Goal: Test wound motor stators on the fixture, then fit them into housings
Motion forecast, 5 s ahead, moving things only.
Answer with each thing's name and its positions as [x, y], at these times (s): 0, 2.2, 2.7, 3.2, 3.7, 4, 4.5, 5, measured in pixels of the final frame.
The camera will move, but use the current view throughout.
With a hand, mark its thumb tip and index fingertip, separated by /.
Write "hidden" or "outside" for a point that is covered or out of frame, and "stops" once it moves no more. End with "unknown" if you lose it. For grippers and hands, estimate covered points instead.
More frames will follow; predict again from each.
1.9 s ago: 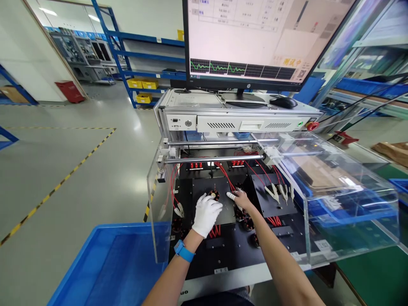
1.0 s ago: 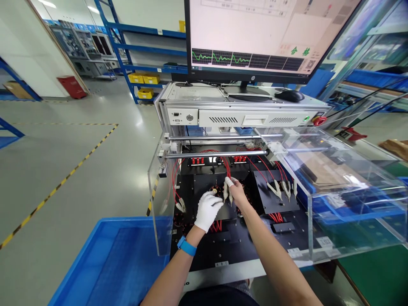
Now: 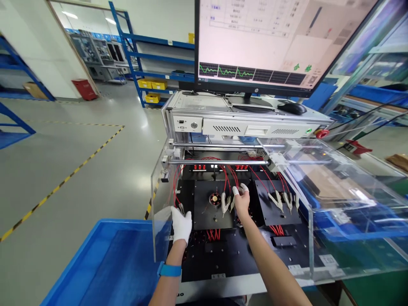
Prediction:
white test clip with red leads: [180, 210] [196, 204] stops
white test clip with red leads: [276, 201] [276, 201] [268, 190] [263, 219] stops
white test clip with red leads: [288, 201] [279, 198] [292, 186] [306, 200] [306, 200] [298, 186] [315, 209] [323, 195]
white test clip with red leads: [297, 201] [285, 187] [298, 186] [307, 198] [307, 198] [299, 184] [312, 216] [308, 205]
copper-wound motor stator: hidden hidden [282, 195] [350, 270] hidden hidden hidden hidden
copper-wound motor stator: hidden hidden hidden [253, 246] [278, 197] [279, 196] stops
left hand: [188, 211]/[177, 203] [300, 204]/[281, 192] [277, 189]/[270, 186] [268, 268]/[260, 249] [285, 205]/[285, 201] [285, 201]/[288, 198] [288, 206]/[290, 204] [292, 205]/[292, 202]
right hand: [235, 187]/[240, 185] [286, 190]/[286, 185] [295, 192]/[293, 182] [355, 270]/[343, 265] [341, 257]/[335, 255] [291, 187]/[296, 175] [298, 204]/[293, 197] [297, 186]/[293, 188]

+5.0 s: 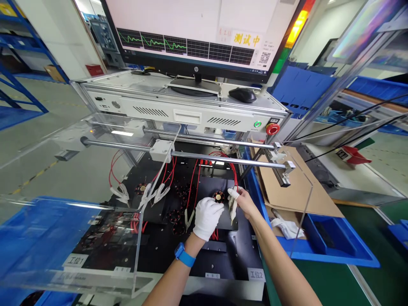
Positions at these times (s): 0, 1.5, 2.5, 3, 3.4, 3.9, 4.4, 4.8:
white test clip with red leads: [189, 219] [189, 219] [189, 219] [188, 214] [188, 210] [198, 203] [199, 201] [207, 203]
white test clip with red leads: [234, 212] [236, 202] [234, 201] [239, 201] stops
left hand: [222, 209]/[224, 206] [220, 206]/[222, 204] [220, 206]/[222, 204] [198, 216]/[190, 209] [193, 219]/[193, 208] [195, 194]/[187, 185] [197, 192]/[187, 184] [214, 234]/[207, 208]
right hand: [228, 189]/[231, 191] [237, 185]/[241, 186] [236, 185]/[239, 185] [240, 192]/[244, 183] [217, 207]/[215, 210] [210, 211]/[212, 210] [209, 209]/[212, 210] [228, 213]/[217, 205]

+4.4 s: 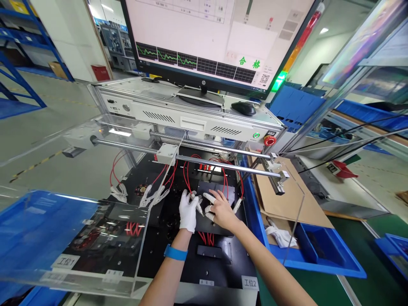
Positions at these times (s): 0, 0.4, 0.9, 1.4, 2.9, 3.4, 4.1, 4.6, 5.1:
clear acrylic sliding cover: [92, 200] [92, 200] [161, 210] [243, 221] stops
white test clip with red leads: [119, 193] [119, 193] [119, 193] [122, 196] [96, 196] stops
white test clip with red leads: [198, 205] [206, 207] stops
copper-wound motor stator: [142, 190] [142, 190] [142, 190] [142, 190] [114, 229] hidden hidden hidden hidden
copper-wound motor stator: hidden hidden hidden hidden [129, 189] [139, 190] stops
left hand: [196, 196]/[187, 188] [213, 236]/[207, 211] [75, 220]/[81, 220] [110, 189]/[99, 178] [124, 197]/[128, 196] [130, 193]/[134, 190] [119, 200]/[124, 196] [117, 197]/[124, 197] [130, 203]/[135, 202]
right hand: [207, 213]/[210, 215] [226, 217]/[215, 209] unknown

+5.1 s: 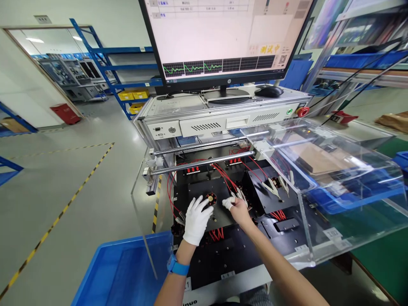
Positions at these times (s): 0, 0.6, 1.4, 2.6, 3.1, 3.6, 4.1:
white test clip with red leads: [235, 197] [235, 197] [227, 198] [221, 194] [221, 199] stops
white test clip with red leads: [242, 197] [242, 197] [237, 204] [232, 205] [230, 193] [230, 194] [222, 186]
left hand: [211, 213]/[214, 210] [212, 214]/[217, 213] [220, 211]/[223, 211] [219, 207]/[221, 206] [219, 207]/[220, 207] [219, 209]/[221, 207] [185, 219]/[174, 210]
right hand: [222, 201]/[225, 208] [228, 201]/[227, 206] [219, 189]/[222, 188] [221, 183]/[221, 182] [230, 178]/[228, 176] [229, 179]/[227, 176] [215, 189]/[215, 179]

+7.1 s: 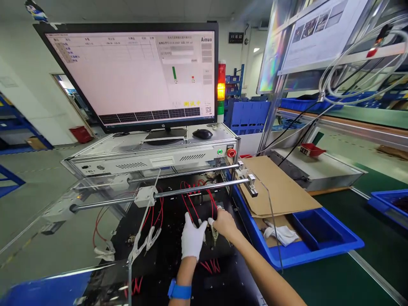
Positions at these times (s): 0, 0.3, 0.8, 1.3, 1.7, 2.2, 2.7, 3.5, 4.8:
white test clip with red leads: [199, 226] [194, 222] [184, 260] [184, 260] [184, 260] [184, 260] [184, 260] [184, 260] hidden
white test clip with red leads: hidden [230, 212] [237, 221] [237, 221] [233, 208] [228, 231] [219, 226] [218, 224] [211, 229]
white test clip with red leads: [216, 229] [234, 210] [239, 220] [239, 220] [236, 204] [235, 233] [228, 234] [225, 231] hidden
copper-wound motor stator: [209, 226] [209, 226] [273, 293] hidden hidden hidden hidden hidden hidden
copper-wound motor stator: hidden hidden [175, 289] [201, 262] [210, 224] stops
left hand: [204, 223]/[192, 213] [199, 221]/[189, 212] outside/[179, 289] [201, 272]/[204, 267] [209, 233]/[214, 225] [211, 236]/[213, 235] [217, 235]/[217, 234] [218, 233]/[219, 233] [187, 253]/[182, 250]
right hand: [212, 219]/[217, 212] [223, 218]/[227, 207] [270, 283]/[262, 277] [275, 286]/[270, 269] [228, 209]/[235, 195] [227, 230]/[229, 217] [217, 214]/[221, 215] [216, 210]/[221, 210] [211, 220]/[205, 219]

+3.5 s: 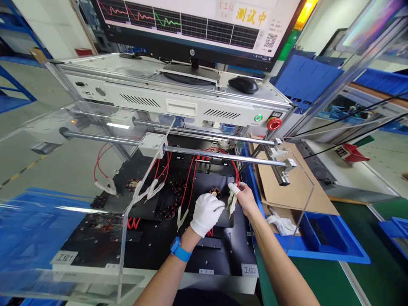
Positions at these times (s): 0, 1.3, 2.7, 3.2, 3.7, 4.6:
white test clip with red leads: [182, 218] hidden [182, 215] [185, 209] [188, 203] [188, 202]
white test clip with red leads: [231, 200] [221, 203] hidden hidden hidden hidden
left hand: [223, 206]/[223, 206] [185, 212]/[179, 207] [186, 215]/[184, 205] unknown
right hand: [229, 184]/[232, 185] [220, 192]/[213, 189] [209, 209]/[208, 211] unknown

